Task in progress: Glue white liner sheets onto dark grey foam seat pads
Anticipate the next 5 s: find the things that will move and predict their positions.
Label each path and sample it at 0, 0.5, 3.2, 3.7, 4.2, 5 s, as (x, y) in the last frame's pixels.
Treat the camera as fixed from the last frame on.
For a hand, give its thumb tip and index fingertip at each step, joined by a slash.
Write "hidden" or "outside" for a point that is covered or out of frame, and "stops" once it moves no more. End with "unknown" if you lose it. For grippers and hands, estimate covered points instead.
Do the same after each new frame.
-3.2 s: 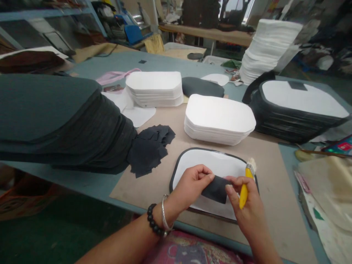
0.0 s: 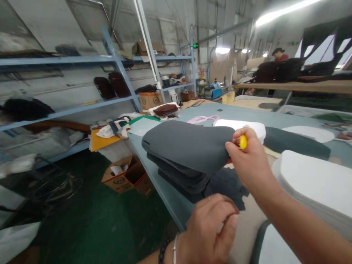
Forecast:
yellow-handled glue brush: (243, 142) hidden hidden hidden hidden (323, 136)
dark grey foam pad: (190, 145) outside outside stops

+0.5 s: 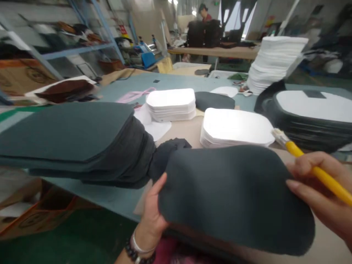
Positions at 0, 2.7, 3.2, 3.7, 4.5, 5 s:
yellow-handled glue brush: hidden outside outside (350, 170) (224, 92) (244, 94)
dark grey foam pad: (234, 197) (244, 194) stops

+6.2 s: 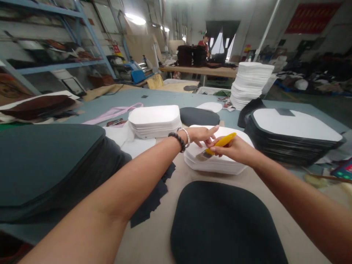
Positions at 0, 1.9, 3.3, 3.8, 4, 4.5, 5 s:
yellow-handled glue brush: (217, 146) (254, 145) (331, 203) (319, 248) (311, 240) (300, 238) (292, 230)
white liner sheet: (220, 144) (221, 142) (229, 178) (233, 239) (232, 232) (228, 230) (223, 229)
left hand: (220, 127)/(217, 144) (227, 117)/(227, 118) (172, 172)/(166, 171) (182, 218)/(176, 228) (184, 210)/(178, 219) stops
right hand: (212, 150)/(212, 150) (244, 151)/(243, 150) (303, 200)/(316, 194) (290, 248)/(303, 249) (285, 242)/(295, 243) (278, 239)/(286, 240) (275, 235)/(278, 236)

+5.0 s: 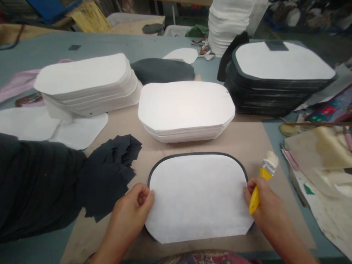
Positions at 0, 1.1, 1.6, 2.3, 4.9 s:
yellow-handled glue brush: (262, 183) (269, 177) (268, 183) (263, 184) hidden
white liner sheet: (199, 197) (206, 197) (201, 197) (200, 196) (197, 205)
left hand: (152, 193)/(148, 200) (153, 196)/(151, 201) (155, 197)/(151, 200) (154, 190)/(146, 191) (95, 162)/(103, 165)
right hand: (246, 189)/(249, 189) (252, 188)/(259, 183) (249, 192)/(254, 177) (250, 191)/(251, 186) unknown

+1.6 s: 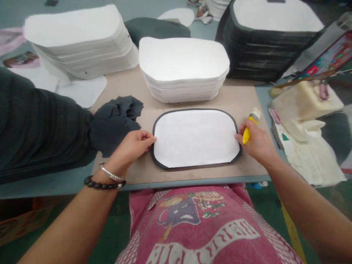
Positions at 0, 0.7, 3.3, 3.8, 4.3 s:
yellow-handled glue brush: (250, 126) (247, 129) hidden (211, 115) (233, 114)
small black fabric patch: hidden hidden hidden (154, 106) (204, 115)
left hand: (158, 140)/(154, 143) (156, 137)/(150, 140) (100, 113)/(108, 117) (158, 122)/(162, 116) (180, 118)/(199, 125)
right hand: (235, 136)/(240, 125) (236, 136)/(238, 133) unknown

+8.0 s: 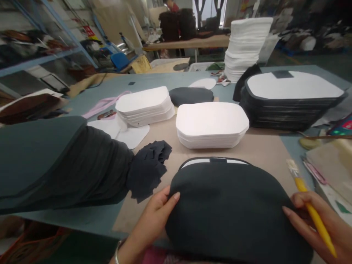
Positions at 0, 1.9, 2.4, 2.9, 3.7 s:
yellow-handled glue brush: hidden outside outside (272, 97) (191, 84)
dark grey foam pad: (234, 213) (221, 193) stops

